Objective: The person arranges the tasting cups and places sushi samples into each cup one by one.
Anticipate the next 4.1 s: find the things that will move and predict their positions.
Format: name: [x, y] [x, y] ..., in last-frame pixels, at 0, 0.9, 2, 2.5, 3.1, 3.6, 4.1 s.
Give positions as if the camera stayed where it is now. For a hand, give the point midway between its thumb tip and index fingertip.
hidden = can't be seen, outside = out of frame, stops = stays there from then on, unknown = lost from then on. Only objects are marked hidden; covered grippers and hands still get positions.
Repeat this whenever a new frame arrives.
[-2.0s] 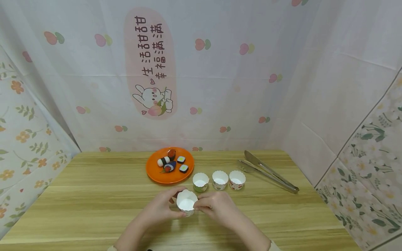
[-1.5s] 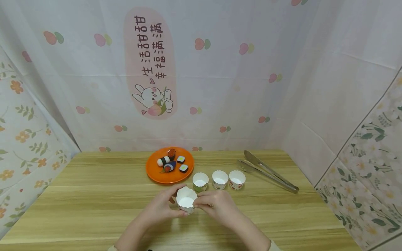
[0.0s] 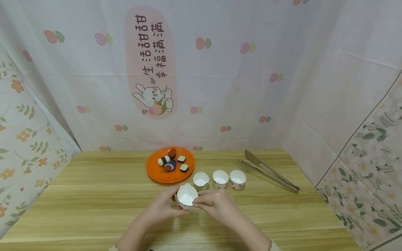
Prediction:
green paper tasting cup: [187, 196] [197, 187] [202, 201] [202, 204] [202, 205] stops
white paper cup with red pattern: [183, 206] [180, 196] [177, 192] [179, 193] stops
left hand: [191, 201] [186, 200] [181, 195] [183, 196] [184, 197] stops
right hand: [196, 206] [207, 197] [211, 208] [210, 210] [210, 212] [210, 210] [211, 206]

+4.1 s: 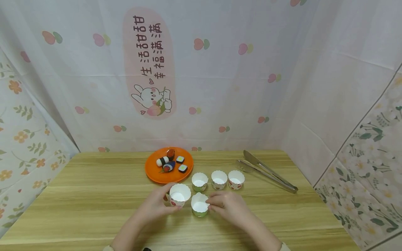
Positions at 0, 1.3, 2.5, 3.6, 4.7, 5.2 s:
white paper cup with red pattern: [180, 195] hidden [183, 194] [195, 189] [217, 192] [220, 197]
right hand: [209, 207] [190, 203] [193, 201] [205, 196] [227, 200] [231, 204]

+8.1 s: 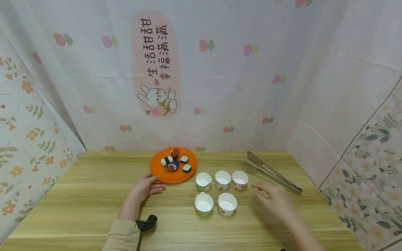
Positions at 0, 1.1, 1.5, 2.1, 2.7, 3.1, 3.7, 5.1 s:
metal tongs: [271, 173] [271, 173] [271, 173] [271, 173] [267, 171] [266, 171] [264, 170] [249, 161]
right hand: [255, 191] [278, 177] [278, 175] [278, 174] [277, 176] [276, 177] [275, 176] [263, 168]

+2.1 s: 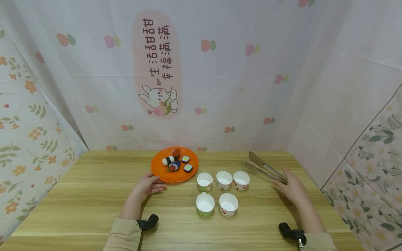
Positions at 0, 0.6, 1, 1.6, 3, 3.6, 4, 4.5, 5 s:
metal tongs: [269, 172] [268, 171] [268, 171] [266, 170] [251, 162] [236, 160] [222, 161] [211, 164] [207, 164]
right hand: [280, 174] [279, 177] [278, 178] [277, 176] [265, 169] [249, 167] [235, 167] [224, 169] [220, 167]

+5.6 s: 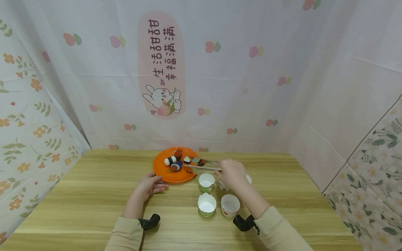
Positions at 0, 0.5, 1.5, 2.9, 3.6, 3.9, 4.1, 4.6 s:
metal tongs: [205, 165] [202, 165] [200, 166] [206, 165] [213, 169] [218, 172] [221, 174] [224, 178]
square sushi roll with green center: [190, 170] [190, 170] [190, 168] [194, 163] [200, 164] [204, 166] [206, 167] [209, 170]
right hand: [217, 170] [214, 170] [212, 173] [218, 169] [227, 174] [232, 177] [235, 180] [238, 185]

